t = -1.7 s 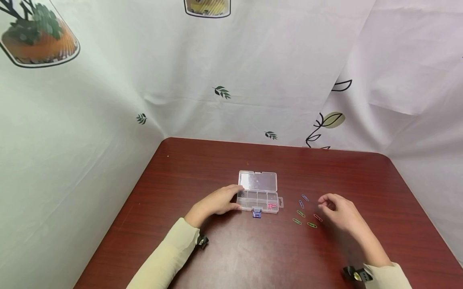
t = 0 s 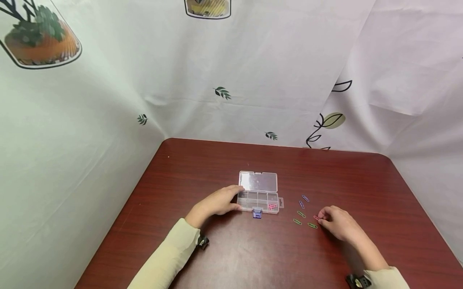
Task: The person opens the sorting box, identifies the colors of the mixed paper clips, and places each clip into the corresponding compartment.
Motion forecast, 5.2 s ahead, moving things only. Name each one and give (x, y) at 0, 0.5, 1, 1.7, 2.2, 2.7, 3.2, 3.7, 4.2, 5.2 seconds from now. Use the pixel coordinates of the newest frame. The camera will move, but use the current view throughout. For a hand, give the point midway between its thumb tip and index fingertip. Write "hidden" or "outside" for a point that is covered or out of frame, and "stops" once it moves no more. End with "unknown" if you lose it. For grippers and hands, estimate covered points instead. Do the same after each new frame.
pink paper clip: (318, 218) (316, 218) (316, 211) (304, 206) (291, 206) (281, 203) (274, 202) hidden hidden hidden
right hand: (319, 224) (321, 223) (317, 215) (306, 208) (292, 208) (282, 206) (277, 205) (276, 204) (289, 200) (311, 201)

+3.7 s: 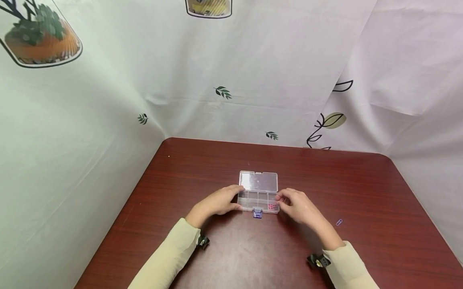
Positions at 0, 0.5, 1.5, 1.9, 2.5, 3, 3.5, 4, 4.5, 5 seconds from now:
blue paper clip: (306, 198) (306, 198) (306, 198) (306, 198) (306, 198) (304, 199) (305, 198) (302, 195) (295, 194) (284, 197)
right hand: (276, 204) (289, 200) (311, 201) (309, 202) (308, 204) (308, 204) (310, 202) (305, 199) (297, 198) (287, 199)

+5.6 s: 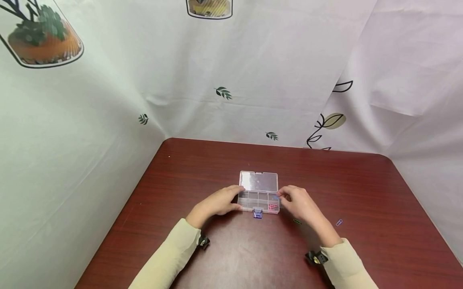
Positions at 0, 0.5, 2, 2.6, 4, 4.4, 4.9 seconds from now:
blue paper clip: (276, 195) (272, 194) (263, 206) stops
right hand: (278, 199) (273, 201) (271, 200) (291, 199) (336, 214) (341, 221) (340, 225)

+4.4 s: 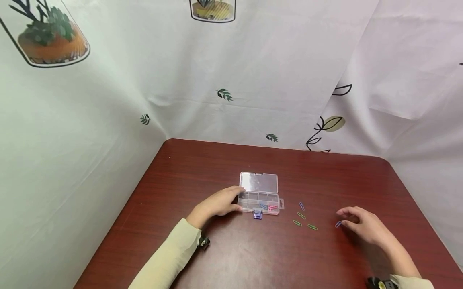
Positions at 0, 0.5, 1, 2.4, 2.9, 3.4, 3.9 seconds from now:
blue paper clip: (338, 224) (338, 224) (337, 224) (327, 214) (319, 212) (308, 211) (298, 208)
right hand: (340, 222) (339, 226) (338, 227) (329, 217) (321, 214) (310, 214) (300, 210)

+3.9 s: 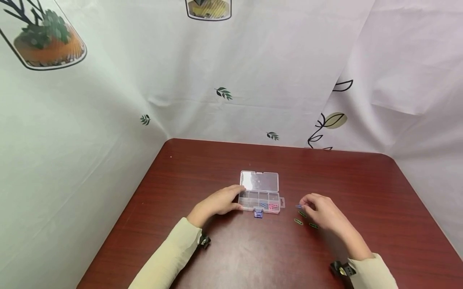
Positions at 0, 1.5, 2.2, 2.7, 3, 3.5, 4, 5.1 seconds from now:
blue paper clip: (299, 207) (274, 202) (265, 202) hidden hidden hidden hidden hidden
right hand: (300, 209) (276, 205) (267, 204) (268, 203) (277, 200) (296, 198) (305, 201) (305, 211)

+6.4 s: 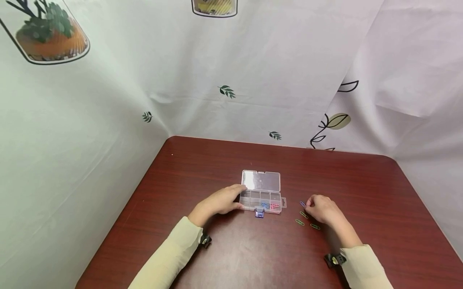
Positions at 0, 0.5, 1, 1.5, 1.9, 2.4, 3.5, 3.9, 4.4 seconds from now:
blue paper clip: (303, 205) (302, 204) (299, 201) (297, 198) (293, 198) (286, 198) (272, 196) (268, 198) (266, 202)
right hand: (307, 210) (306, 210) (304, 205) (300, 202) (295, 201) (288, 201) (273, 203) (269, 204) (268, 204)

